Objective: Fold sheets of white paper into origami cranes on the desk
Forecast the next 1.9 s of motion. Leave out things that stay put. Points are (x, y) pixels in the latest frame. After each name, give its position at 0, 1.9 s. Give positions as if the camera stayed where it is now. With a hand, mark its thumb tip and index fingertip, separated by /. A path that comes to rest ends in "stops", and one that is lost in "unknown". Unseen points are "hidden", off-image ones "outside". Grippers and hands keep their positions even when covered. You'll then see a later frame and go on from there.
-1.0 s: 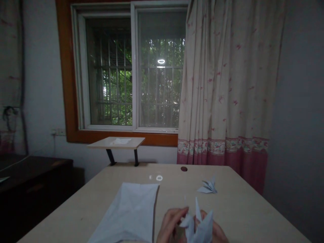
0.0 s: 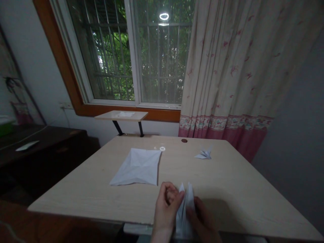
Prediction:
white origami paper: (185, 211) (190, 199)
left hand: (184, 190)/(178, 196) (188, 214)/(192, 212)

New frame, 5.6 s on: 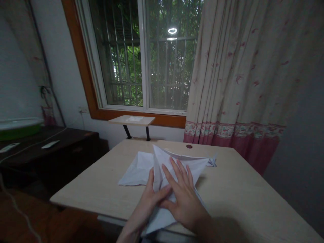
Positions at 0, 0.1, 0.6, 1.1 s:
white origami paper: (175, 186) (169, 178) (149, 165) (145, 167)
left hand: (167, 183)/(160, 167) (159, 172)/(157, 162) (137, 163)/(136, 151) (170, 190)/(174, 186)
right hand: (163, 197)/(162, 167) (161, 187)/(161, 161) (182, 173)/(179, 165) (205, 161)/(208, 156)

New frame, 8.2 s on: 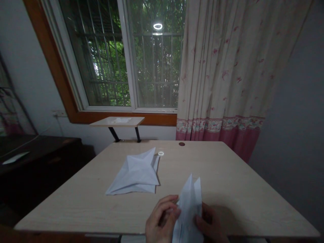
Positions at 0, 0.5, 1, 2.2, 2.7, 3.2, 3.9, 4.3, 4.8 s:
white origami paper: (189, 209) (185, 215) (190, 197) (134, 172) (122, 166) (127, 165) stops
left hand: (178, 207)/(176, 211) (168, 201)/(165, 204) (166, 196)/(167, 194) (118, 166)/(117, 163) (144, 154)/(140, 145) (164, 189)/(167, 179) (172, 200)/(172, 182) stops

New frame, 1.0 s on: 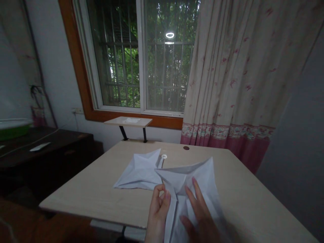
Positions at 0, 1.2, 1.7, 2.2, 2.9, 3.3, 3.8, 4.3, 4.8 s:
white origami paper: (191, 199) (138, 171) (129, 163) (133, 163) (133, 163) (133, 163) (133, 163) (133, 163) (136, 164)
left hand: (169, 194)/(170, 193) (125, 163)/(124, 160) (149, 153)/(146, 145) (167, 189)/(169, 179) (174, 202)/(174, 184) (173, 202)/(174, 184) (173, 201)/(174, 185) (152, 172)/(156, 169) (131, 159)/(129, 155)

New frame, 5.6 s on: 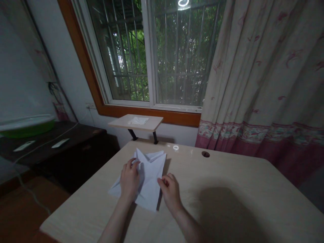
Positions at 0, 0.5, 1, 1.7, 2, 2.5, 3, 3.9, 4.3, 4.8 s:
white origami paper: (147, 178) (173, 177) (200, 190) (201, 194) (199, 194) (199, 193) (200, 191) (204, 199) (205, 202) (205, 210)
left hand: (135, 171)/(141, 163) (151, 172)/(159, 167) (178, 178)/(186, 178) (175, 186)/(187, 184) (182, 185)/(188, 184) (186, 187)/(186, 179) (179, 182)/(188, 179) (185, 185)/(179, 165) (181, 182)/(188, 177) (178, 176)/(190, 189)
right hand: (160, 179)/(160, 186) (189, 172)/(188, 178) (218, 184)/(220, 193) (222, 189)/(222, 192) (223, 194)/(211, 181) (215, 191)/(212, 180) (214, 190)/(217, 173) (220, 188)/(229, 169) (236, 181)/(220, 173) (239, 180)/(219, 179)

